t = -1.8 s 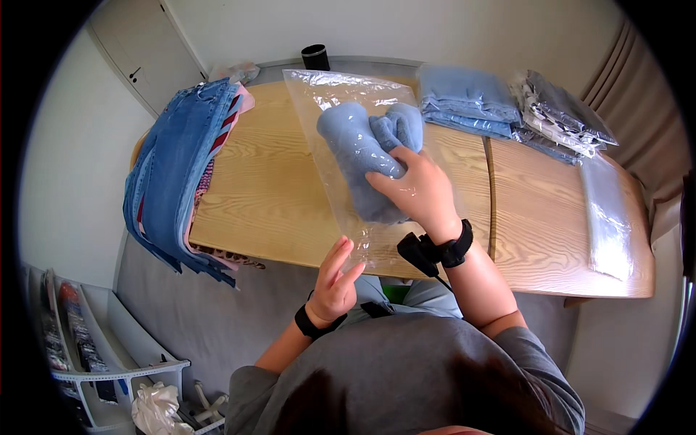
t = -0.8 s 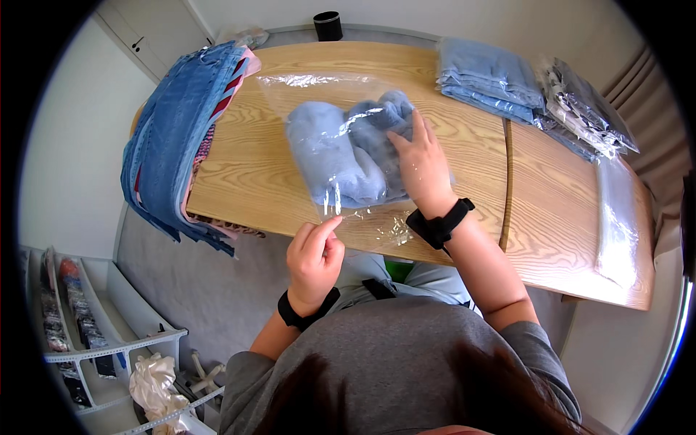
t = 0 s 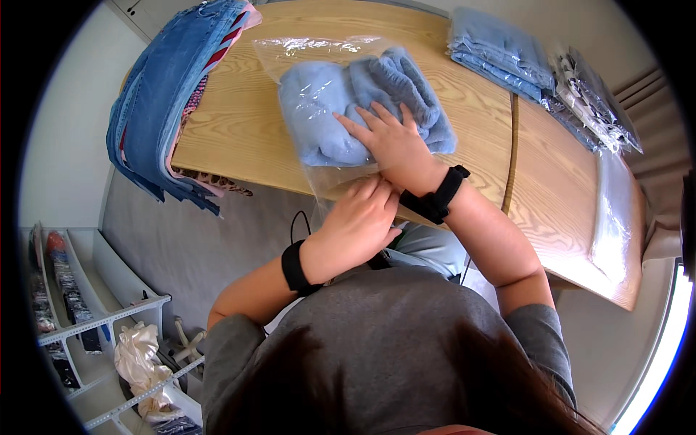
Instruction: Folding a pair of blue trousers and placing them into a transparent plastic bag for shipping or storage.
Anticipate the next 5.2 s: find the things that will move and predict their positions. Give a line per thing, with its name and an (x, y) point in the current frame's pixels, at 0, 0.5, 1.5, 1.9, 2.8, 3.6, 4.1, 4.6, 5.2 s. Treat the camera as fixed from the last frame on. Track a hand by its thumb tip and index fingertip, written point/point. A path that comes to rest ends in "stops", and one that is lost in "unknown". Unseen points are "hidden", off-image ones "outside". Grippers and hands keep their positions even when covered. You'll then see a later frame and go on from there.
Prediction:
folded light blue trousers: (362, 107) (334, 99) (304, 69) (299, 70) (314, 67) (299, 70) (301, 73) (309, 73) (303, 77)
transparent plastic bag: (357, 120) (341, 119) (333, 107) (329, 105) (336, 101) (330, 110) (327, 111) (328, 113) (321, 122)
left hand: (393, 236)/(400, 199) (390, 230)/(388, 180) (392, 228)/(392, 183) (391, 225)/(391, 185) (389, 223)/(392, 186) (385, 214)/(388, 186) (389, 228)/(389, 186) (391, 229)/(396, 184) (371, 244)/(377, 200)
right hand: (375, 147)/(337, 115) (354, 131)/(309, 111) (322, 119)/(288, 80) (291, 118)/(272, 90) (335, 81)/(350, 38) (284, 99)/(283, 83) (292, 119)/(285, 93) (340, 117)/(324, 78) (328, 99)/(327, 76)

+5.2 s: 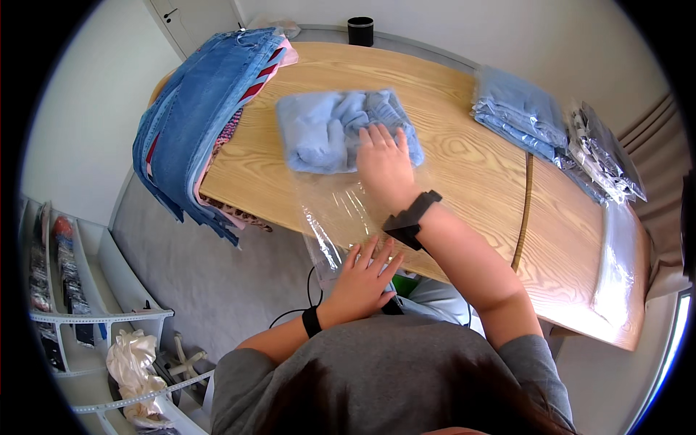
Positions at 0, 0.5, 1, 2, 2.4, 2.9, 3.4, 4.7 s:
folded light blue trousers: (346, 132) (350, 134) (355, 135) (350, 141) (349, 137) (404, 163) (414, 163) (456, 190)
transparent plastic bag: (355, 174) (357, 174) (361, 176) (356, 188) (356, 181) (401, 207) (409, 208) (471, 151)
left hand: (390, 294)/(401, 254) (397, 295)/(410, 260) (398, 291)/(412, 259) (271, 246)/(272, 234) (299, 158)/(302, 187) (345, 192)/(344, 203) (336, 221)/(355, 203) (369, 62)/(386, 83)
right hand: (363, 153)/(364, 130) (365, 127)/(386, 106) (363, 127)/(378, 110) (464, 158)/(460, 176) (403, 160)/(404, 176) (465, 211)/(458, 224) (482, 231)/(466, 205) (569, 146)/(555, 153)

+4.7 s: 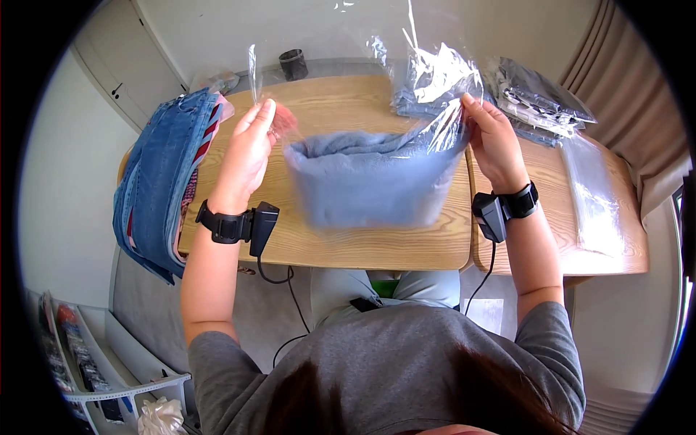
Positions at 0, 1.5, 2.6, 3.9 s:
folded light blue trousers: (372, 179) (379, 198) (361, 191) (363, 189)
transparent plastic bag: (370, 141) (379, 199) (364, 191) (366, 195)
left hand: (266, 102)/(287, 113) (300, 217)/(311, 230) (361, 215)/(367, 181) (367, 230)/(368, 195)
right hand: (469, 98)/(458, 111) (469, 199)/(458, 211) (384, 200)/(379, 171) (388, 219)/(375, 189)

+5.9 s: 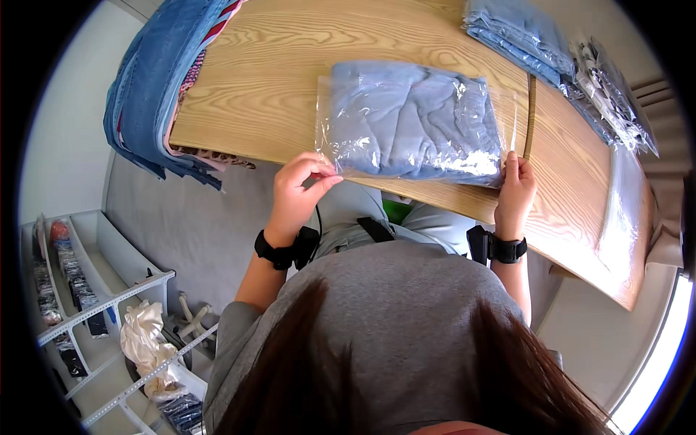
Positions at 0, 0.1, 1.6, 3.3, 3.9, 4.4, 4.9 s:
folded light blue trousers: (411, 122) (411, 123) (406, 110) (415, 109) (389, 110) (402, 95) (409, 115)
transparent plastic bag: (413, 124) (413, 125) (410, 112) (415, 109) (389, 110) (402, 95) (409, 115)
left hand: (338, 177)/(330, 171) (336, 177)/(330, 172) (398, 162)/(417, 105) (336, 156)/(350, 119) (297, 85)/(296, 63) (325, 121)/(307, 85) (329, 98)/(322, 94)
right hand: (512, 153)/(502, 164) (514, 152)/(504, 164) (424, 148)/(420, 110) (477, 170)/(490, 131) (469, 113)/(482, 87) (475, 125)/(498, 88) (493, 122)/(493, 105)

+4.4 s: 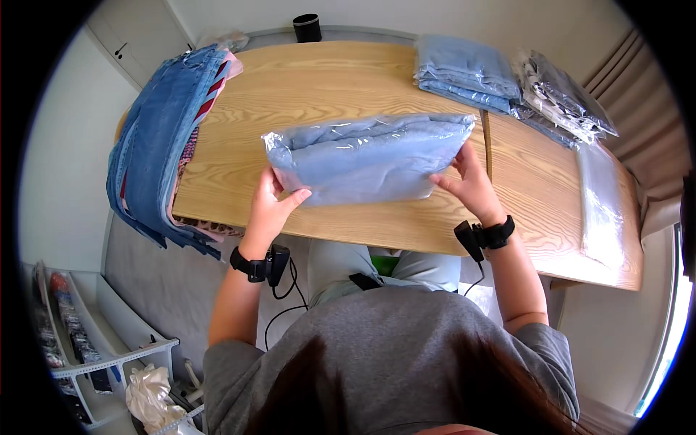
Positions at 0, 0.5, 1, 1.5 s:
folded light blue trousers: (368, 159) (376, 175) (382, 193) (384, 194)
transparent plastic bag: (368, 159) (376, 175) (382, 193) (384, 194)
left hand: (308, 190)/(290, 160) (309, 170)/(303, 167) (374, 223)/(374, 171) (389, 252)/(406, 218)
right hand: (433, 172)/(448, 134) (447, 165)/(448, 150) (408, 216)/(396, 161) (396, 249)/(366, 214)

